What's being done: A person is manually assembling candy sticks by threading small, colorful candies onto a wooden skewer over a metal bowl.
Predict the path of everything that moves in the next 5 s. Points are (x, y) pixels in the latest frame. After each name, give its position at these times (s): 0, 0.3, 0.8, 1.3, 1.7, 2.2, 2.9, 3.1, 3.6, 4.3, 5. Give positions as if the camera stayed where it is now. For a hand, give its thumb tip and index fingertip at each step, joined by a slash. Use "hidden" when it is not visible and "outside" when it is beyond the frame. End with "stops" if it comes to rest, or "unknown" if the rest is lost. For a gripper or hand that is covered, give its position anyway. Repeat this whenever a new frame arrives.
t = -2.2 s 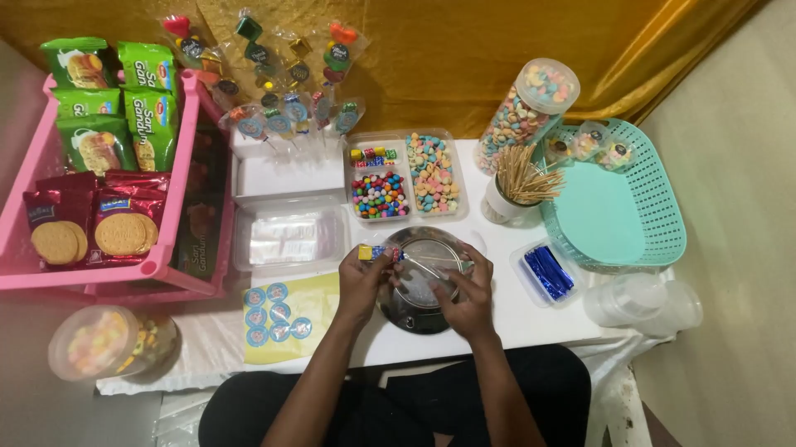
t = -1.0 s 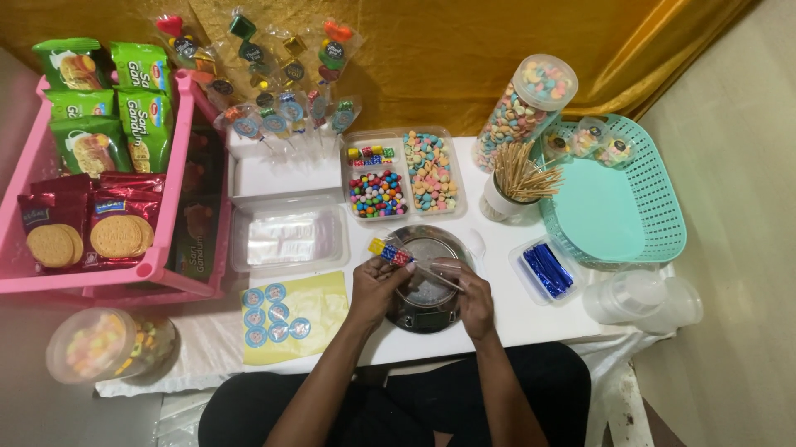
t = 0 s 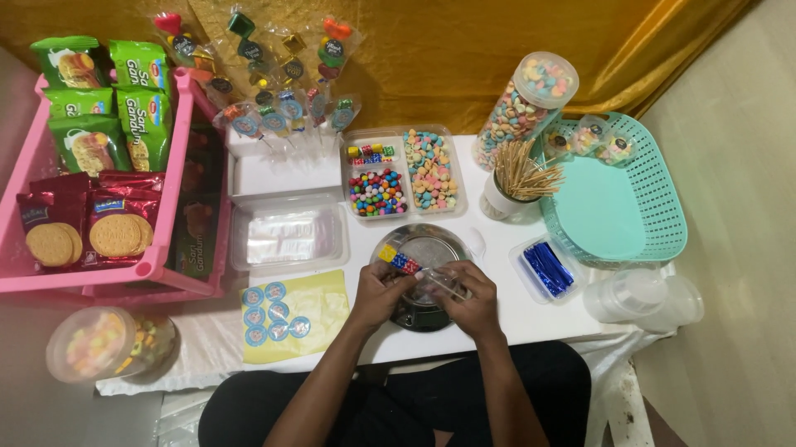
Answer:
candy skewer in clear wrapper: (418, 271) (418, 273) (415, 271) (413, 269) (404, 258) (408, 258) (423, 271) (424, 273) (423, 276) (419, 268) (415, 269)
left hand: (424, 274)/(416, 270) (427, 277)/(419, 270) (423, 274)/(417, 273) (421, 272)/(414, 270) (413, 260)/(413, 254) (416, 261)/(408, 275) (425, 277)/(420, 279) (427, 279)/(423, 278) (425, 278)/(420, 274) (417, 276)/(415, 280) (417, 277)/(414, 281)
right hand: (425, 287)/(433, 272) (433, 282)/(434, 273) (430, 282)/(432, 274) (430, 289)/(441, 269) (430, 291)/(434, 272) (432, 280)/(434, 277) (438, 280)/(436, 271) (441, 271)/(431, 269) (454, 269)/(441, 273) (462, 271)/(437, 275) (460, 289)/(432, 271)

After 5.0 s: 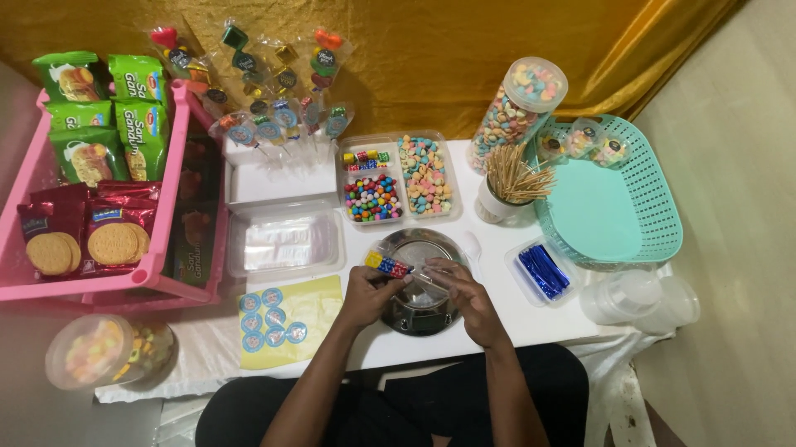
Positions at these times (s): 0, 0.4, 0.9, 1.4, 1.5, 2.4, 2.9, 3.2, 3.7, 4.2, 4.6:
candy skewer in clear wrapper: (408, 272) (405, 267) (408, 268) (412, 268) (413, 268) (412, 268) (411, 273) (411, 271) (411, 265) (418, 264) (428, 259)
left hand: (411, 279)/(408, 284) (412, 271)/(407, 276) (411, 270)/(404, 271) (416, 274)/(414, 272) (415, 273)/(413, 271) (414, 271)/(412, 276) (409, 282)/(397, 278) (430, 301)/(404, 283) (414, 308)/(402, 301) (422, 304)/(414, 306) (424, 297)/(421, 296)
right hand: (452, 290)/(425, 273) (446, 284)/(430, 270) (431, 283)/(425, 280) (436, 280)/(431, 299) (437, 279)/(440, 309) (459, 281)/(455, 288) (429, 294)/(426, 281) (437, 309)/(427, 277) (432, 297)/(428, 276) (431, 289)/(446, 266) (426, 304)/(450, 260)

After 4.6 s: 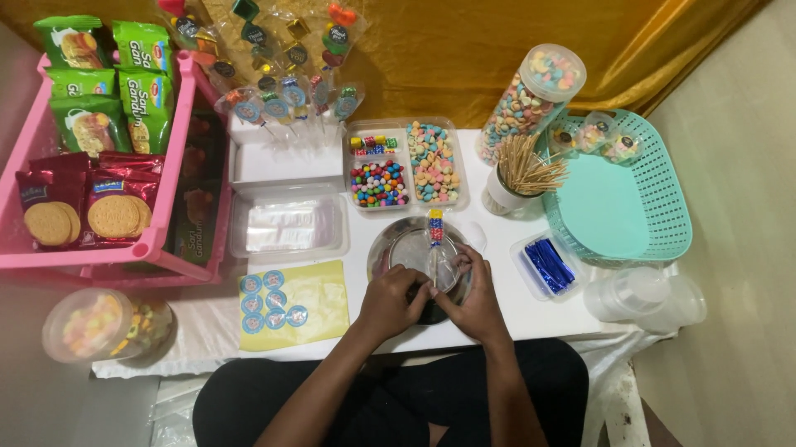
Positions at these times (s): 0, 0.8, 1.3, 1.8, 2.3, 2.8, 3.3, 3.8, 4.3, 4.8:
candy skewer in clear wrapper: (435, 247) (433, 242) (418, 246) (396, 250) (402, 258) (404, 260) (387, 251) (399, 257) stops
left hand: (429, 284)/(426, 284) (431, 282)/(431, 286) (413, 265)/(412, 262) (399, 243)/(401, 246) (411, 255)/(407, 254) (412, 258)/(404, 259) (396, 244)/(387, 250) (409, 253)/(396, 259) stops
right hand: (431, 293)/(457, 249) (434, 289)/(434, 291) (442, 289)/(440, 289) (425, 290)/(437, 274) (431, 281)/(438, 275) (439, 274)/(445, 290) (413, 291)/(424, 274) (417, 284)/(415, 278) (415, 285)/(416, 284) (410, 285)/(413, 286)

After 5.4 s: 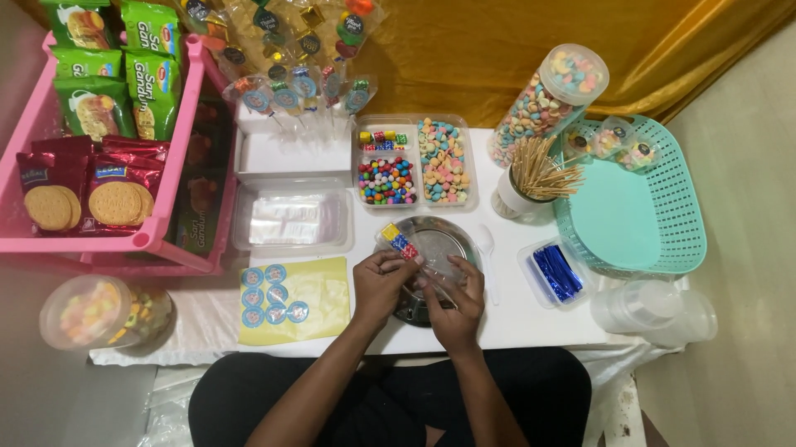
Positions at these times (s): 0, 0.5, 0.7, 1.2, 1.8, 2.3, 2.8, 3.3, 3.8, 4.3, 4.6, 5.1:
candy skewer in clear wrapper: (415, 258) (414, 258) (412, 258) (412, 254) (414, 255) (415, 256) (406, 250) (411, 255) (415, 257) (423, 258) (431, 267) (426, 269)
left hand: (420, 258)/(406, 257) (419, 259)/(405, 261) (419, 258)/(403, 260) (414, 251)/(403, 253) (422, 256)/(407, 256) (420, 254)/(407, 256) (410, 248)/(395, 251) (415, 254)/(398, 254) (420, 258)/(403, 257) (413, 246)/(402, 243) (417, 256)/(396, 242) (393, 258)/(383, 240)
right hand: (422, 281)/(428, 273) (424, 282)/(427, 285) (428, 282)/(425, 288) (445, 287)/(433, 267) (425, 281)/(428, 272) (426, 281)/(431, 271) (433, 281)/(433, 270) (428, 283)/(429, 275) (426, 279)/(430, 274) (433, 278)/(439, 284) (444, 288)/(448, 293) (441, 299)/(452, 312)

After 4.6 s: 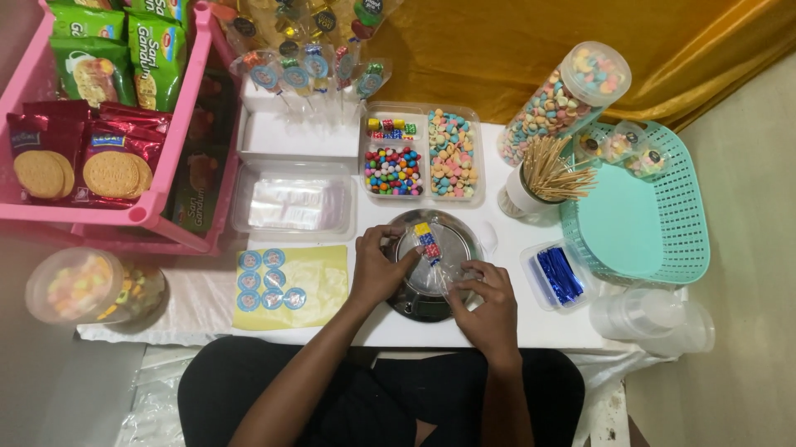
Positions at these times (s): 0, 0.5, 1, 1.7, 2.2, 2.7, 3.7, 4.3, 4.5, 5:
candy skewer in clear wrapper: (437, 262) (432, 264) (432, 264) (432, 264) (431, 262) (428, 262) (437, 283) (429, 257) stops
round blue sticker: (294, 298) (294, 298) (294, 298) (370, 291) (432, 285) (437, 281) (446, 265) (432, 236) stops
left hand: (424, 250)/(402, 235) (399, 250)/(390, 232) (284, 297)/(288, 283) (295, 292)/(297, 291) (419, 288)/(419, 279) (419, 242)/(400, 222) (433, 254)/(432, 248) (417, 225)/(419, 216) (420, 225)/(423, 218) (421, 226)/(425, 219)
right hand: (450, 285)/(453, 290) (446, 296)/(456, 309) (452, 298)/(462, 316) (451, 296)/(462, 316) (449, 281)/(454, 269) (441, 277)/(441, 273) (447, 266)/(455, 251) (431, 234)/(440, 226) (438, 234)/(446, 227) (437, 235)/(446, 230)

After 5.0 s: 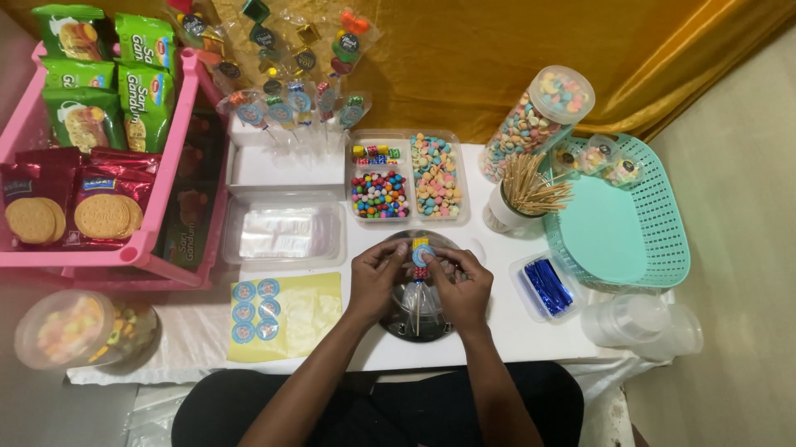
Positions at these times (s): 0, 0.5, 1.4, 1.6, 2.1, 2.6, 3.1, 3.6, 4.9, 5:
candy skewer in clear wrapper: (419, 278) (419, 276) (421, 280) (419, 281) (419, 281) (416, 280) (419, 284) (419, 287) (437, 286) (434, 287)
round blue sticker: (423, 256) (421, 252) (422, 259) (420, 258) (424, 260) (424, 258) (425, 263) (424, 266) (443, 266) (441, 267)
left hand: (407, 247)/(411, 240) (422, 256)/(410, 238) (421, 261)/(410, 241) (420, 261)/(409, 242) (418, 258)/(409, 244) (416, 256)/(406, 243) (420, 262)/(408, 247) (420, 261)/(412, 251) (441, 302)/(436, 281) (438, 301)/(435, 287)
right hand: (423, 255)/(431, 250) (423, 255)/(431, 248) (426, 257)/(430, 243) (431, 258)/(432, 243) (425, 262)/(428, 247) (411, 270)/(426, 241) (434, 255)/(434, 249) (431, 256)/(431, 249) (451, 257)/(451, 253) (450, 257)/(448, 252)

